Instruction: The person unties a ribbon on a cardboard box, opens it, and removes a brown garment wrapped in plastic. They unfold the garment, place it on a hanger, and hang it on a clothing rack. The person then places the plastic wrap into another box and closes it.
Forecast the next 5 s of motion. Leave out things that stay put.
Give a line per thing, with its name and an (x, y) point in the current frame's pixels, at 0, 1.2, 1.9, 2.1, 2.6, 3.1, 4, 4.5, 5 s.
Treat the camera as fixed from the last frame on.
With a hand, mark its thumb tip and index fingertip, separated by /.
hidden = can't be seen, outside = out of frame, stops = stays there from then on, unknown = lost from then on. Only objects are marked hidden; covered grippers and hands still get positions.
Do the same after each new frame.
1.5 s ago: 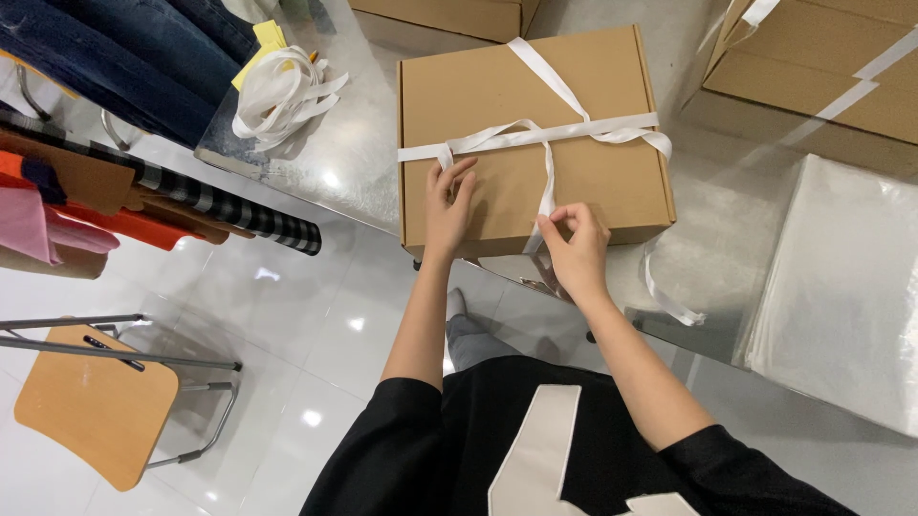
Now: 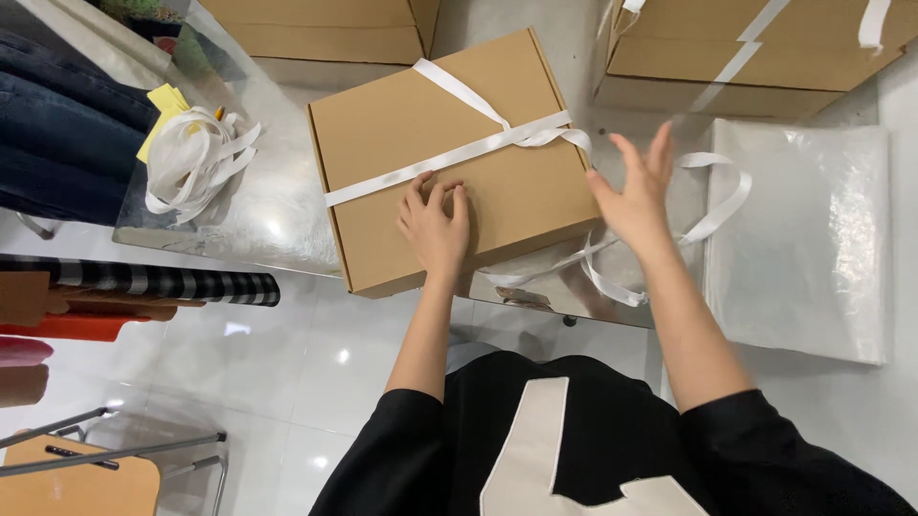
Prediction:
white ribbon: (509, 136) (507, 155) (439, 191) (429, 207) (466, 172) stops
left hand: (459, 191)/(459, 188) (488, 141)/(482, 121) (286, 106)/(275, 122) (274, 149)/(275, 150) (333, 122)/(327, 98) (343, 135)/(357, 117) (348, 124)/(332, 93) (313, 132)/(329, 106) (309, 170)/(319, 144)
right hand: (592, 170)/(612, 135) (507, 148)/(519, 117) (534, 143)/(549, 103) (536, 141)/(548, 104) (547, 140)/(566, 122) stops

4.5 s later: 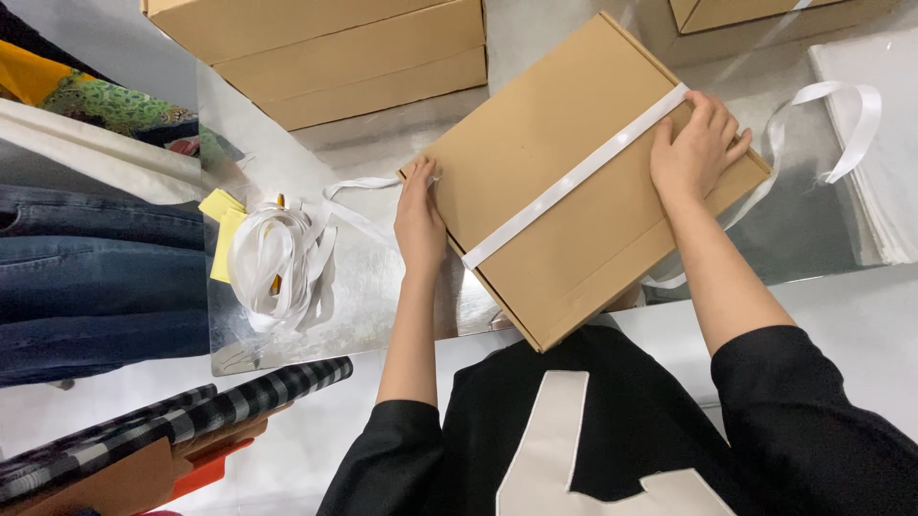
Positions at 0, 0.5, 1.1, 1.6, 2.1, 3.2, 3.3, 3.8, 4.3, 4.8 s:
brown cardboard box: (581, 181) (588, 188) (609, 205) (673, 252) (699, 245) (839, 367) (871, 385) (812, 257) (677, 185) (649, 194)
white ribbon: (556, 189) (556, 189) (556, 189) (556, 189) (556, 189) (571, 257) (545, 272) (541, 296) (545, 296) (545, 285)
left hand: (422, 196)/(433, 163) (435, 238)/(435, 206) (499, 320)/(487, 296) (550, 343)/(509, 329) (692, 399)/(647, 399) (610, 207)/(594, 211) (570, 207)/(554, 211) (390, 384)/(395, 373) (413, 373)/(418, 371) (566, 331)/(566, 331)
right hand: (668, 123)/(688, 97) (664, 130)/(688, 102) (708, 183)/(749, 148) (722, 235)/(798, 223) (726, 277)/(753, 252) outside outside outside/(914, 262) (715, 195)/(748, 193) (637, 220)/(702, 217)

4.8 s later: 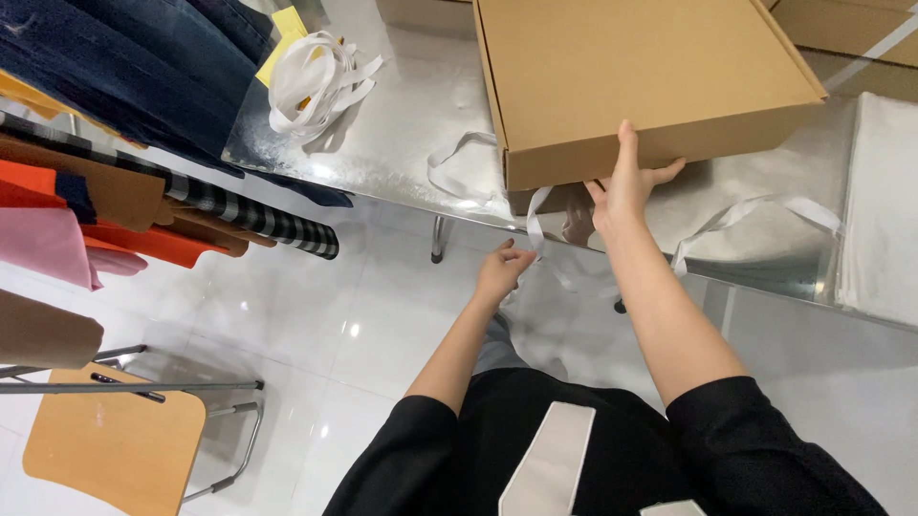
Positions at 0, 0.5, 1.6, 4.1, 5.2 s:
brown cardboard box: (641, 79) (629, 108) (537, 284) stops
white ribbon: (535, 226) (522, 263) (355, 396) (315, 364) (310, 418)
left hand: (532, 253)/(532, 257) (512, 275)/(511, 281) (294, 420)/(297, 401) outside outside/(228, 447)
right hand: (624, 113)/(688, 160) (612, 175)/(655, 183) (412, 327)/(393, 334) (308, 414)/(307, 412) outside

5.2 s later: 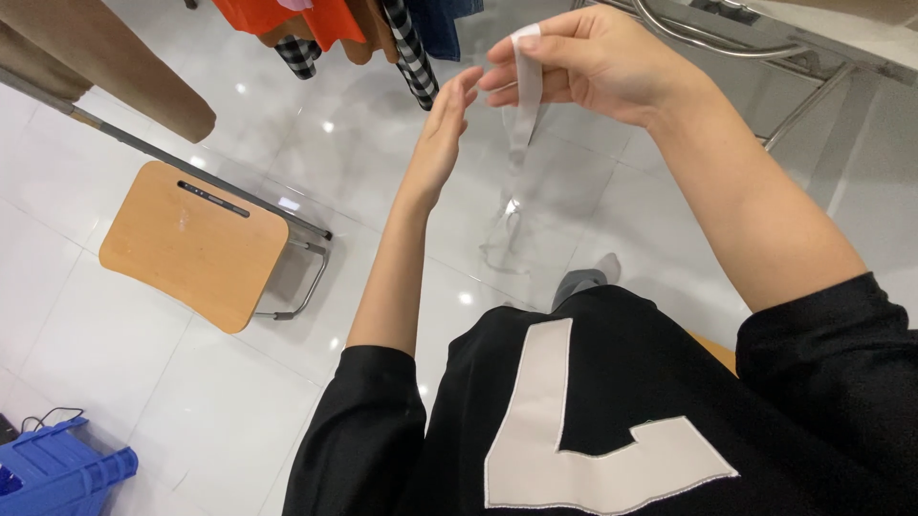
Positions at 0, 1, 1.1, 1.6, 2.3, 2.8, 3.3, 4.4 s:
white ribbon: (526, 100) (558, 145) (558, 146) (549, 148) (556, 156) (547, 158) (589, 139) (581, 149)
left hand: (455, 84)/(480, 71) (593, 92)/(617, 123) (583, 89)/(613, 116) (471, 90)/(536, 93) (568, 99)/(610, 106) (478, 95)/(536, 95) (567, 121)/(628, 170) (553, 140)/(605, 163)
right hand: (519, 44)/(491, 62) (557, 143)/(574, 164) (570, 141)/(525, 168) (577, 120)/(523, 164) (574, 133)/(543, 151) (601, 130)/(528, 194) (638, 47)/(569, 70) (622, 96)/(570, 103)

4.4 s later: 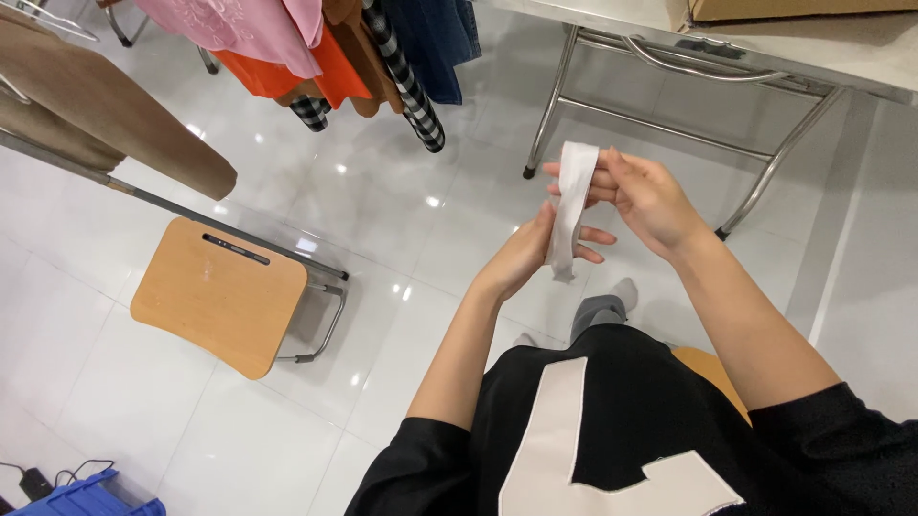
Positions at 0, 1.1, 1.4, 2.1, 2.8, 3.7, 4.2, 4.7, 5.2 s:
brown cardboard box: (803, 9) (803, 9) (803, 9) (803, 9) (803, 9) (803, 9) (803, 9) outside outside
white ribbon: (572, 201) (558, 153) (563, 82) outside outside outside stops
left hand: (547, 191)/(601, 205) (531, 204)/(529, 199) (529, 126)/(525, 115) outside outside (659, 75)/(658, 57) (690, 40)/(677, 46) (673, 59)/(673, 59) (764, 44)/(762, 32)
right hand: (608, 147)/(561, 153) (587, 129)/(582, 124) (583, 40)/(585, 30) outside outside (767, 56)/(766, 43) (866, 18)/(835, 36) outside outside

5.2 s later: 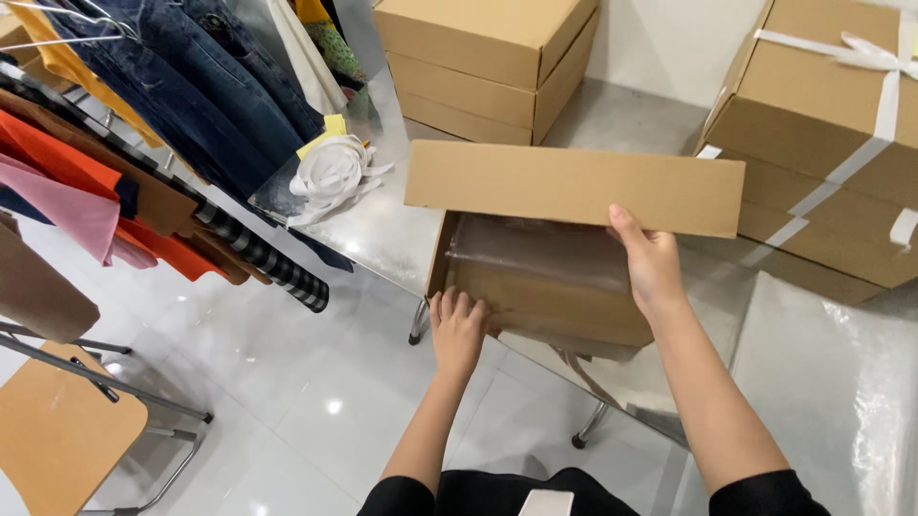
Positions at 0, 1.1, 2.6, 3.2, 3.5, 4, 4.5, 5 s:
brown cardboard box: (559, 251) (540, 225) (532, 241) stops
brown garment in clear plastic bag: (538, 247) (538, 247) (511, 198) (507, 158) (506, 156) (494, 229) (474, 278) (399, 292)
left hand: (488, 317)/(480, 310) (483, 305)/(467, 301) (432, 242)/(438, 201) (436, 177)/(420, 157) (428, 161)/(422, 152) (433, 242)/(433, 219) (421, 360)/(422, 368) (388, 356)/(383, 366)
right hand: (611, 207)/(613, 198) (550, 163)/(572, 124) (615, 251)/(612, 247) (629, 194)/(632, 194) (631, 190)/(633, 189) (655, 265)/(647, 251) (613, 411)/(620, 395) (504, 423)/(519, 407)

